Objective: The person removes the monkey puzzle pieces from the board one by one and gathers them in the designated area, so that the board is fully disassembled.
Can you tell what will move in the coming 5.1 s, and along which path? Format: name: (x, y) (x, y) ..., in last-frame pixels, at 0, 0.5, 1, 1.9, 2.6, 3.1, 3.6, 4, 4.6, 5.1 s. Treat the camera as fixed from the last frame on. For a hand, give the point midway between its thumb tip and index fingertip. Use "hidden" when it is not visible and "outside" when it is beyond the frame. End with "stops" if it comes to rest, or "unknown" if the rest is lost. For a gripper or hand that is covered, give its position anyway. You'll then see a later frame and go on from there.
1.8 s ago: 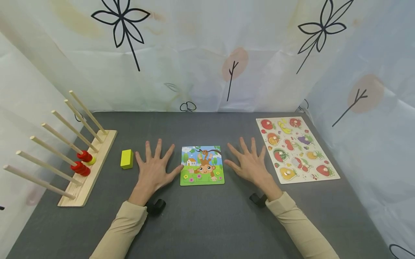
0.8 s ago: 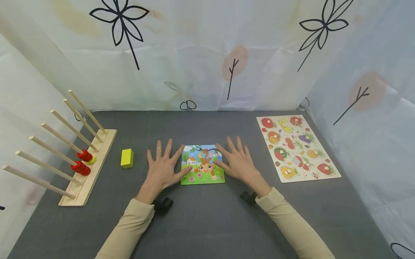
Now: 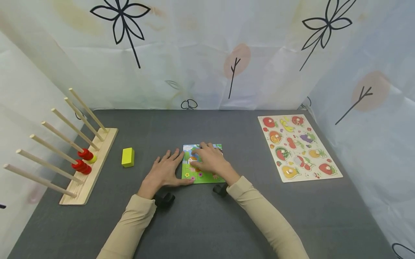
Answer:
blue sky corner puzzle piece with green leaves: (190, 151) (190, 151) (190, 151) (192, 151) (191, 151) (191, 150) (202, 141) (219, 138) (233, 139) (233, 139)
right hand: (189, 159) (186, 154) (186, 155) (186, 154) (188, 153) (188, 150) (200, 142) (216, 139) (232, 139) (231, 139)

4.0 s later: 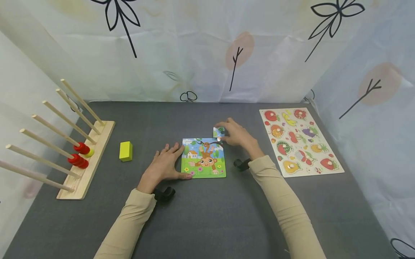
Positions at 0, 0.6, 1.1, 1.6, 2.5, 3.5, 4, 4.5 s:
blue sky corner puzzle piece with green leaves: (219, 132) (234, 134) stops
right hand: (217, 133) (233, 134) (232, 133) (218, 133) (194, 143) (194, 150) stops

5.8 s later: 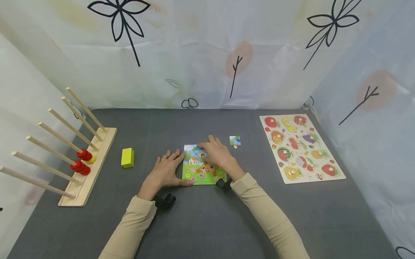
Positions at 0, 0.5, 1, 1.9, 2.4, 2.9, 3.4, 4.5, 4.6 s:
blue edge puzzle piece with branch and monkey feet: (200, 151) (201, 151) (208, 146) (240, 140) (245, 140) (246, 140) stops
right hand: (197, 153) (198, 151) (206, 146) (236, 140) (243, 141) (246, 141) (242, 139) (210, 154) (210, 156)

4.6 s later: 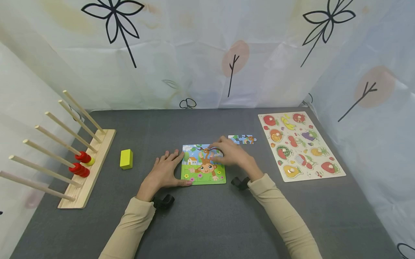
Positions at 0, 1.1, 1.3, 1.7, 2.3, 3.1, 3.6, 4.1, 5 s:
right hand: (209, 156) (210, 160) (210, 160) (210, 160) (208, 154) (209, 154) (211, 153) (212, 153) (217, 153)

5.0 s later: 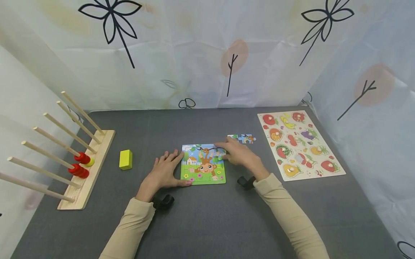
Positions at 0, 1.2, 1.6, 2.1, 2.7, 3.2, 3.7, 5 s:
blue corner puzzle piece with curved branch: (220, 153) (234, 154) stops
right hand: (216, 153) (230, 153) (225, 152) (210, 153) (198, 160) (196, 164) (191, 163) (200, 161)

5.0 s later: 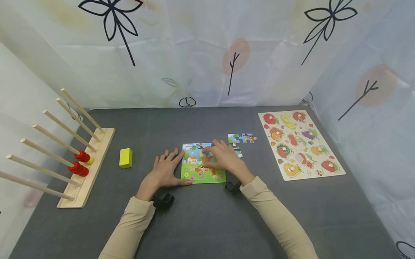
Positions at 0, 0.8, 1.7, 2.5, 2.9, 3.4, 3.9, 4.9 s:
puzzle piece with house and grass: (189, 162) (189, 162) (190, 161) (196, 160) (210, 157) (219, 156) (229, 155) (231, 158)
right hand: (200, 160) (187, 167) (184, 165) (193, 160) (205, 157) (216, 157) (225, 156) (232, 157)

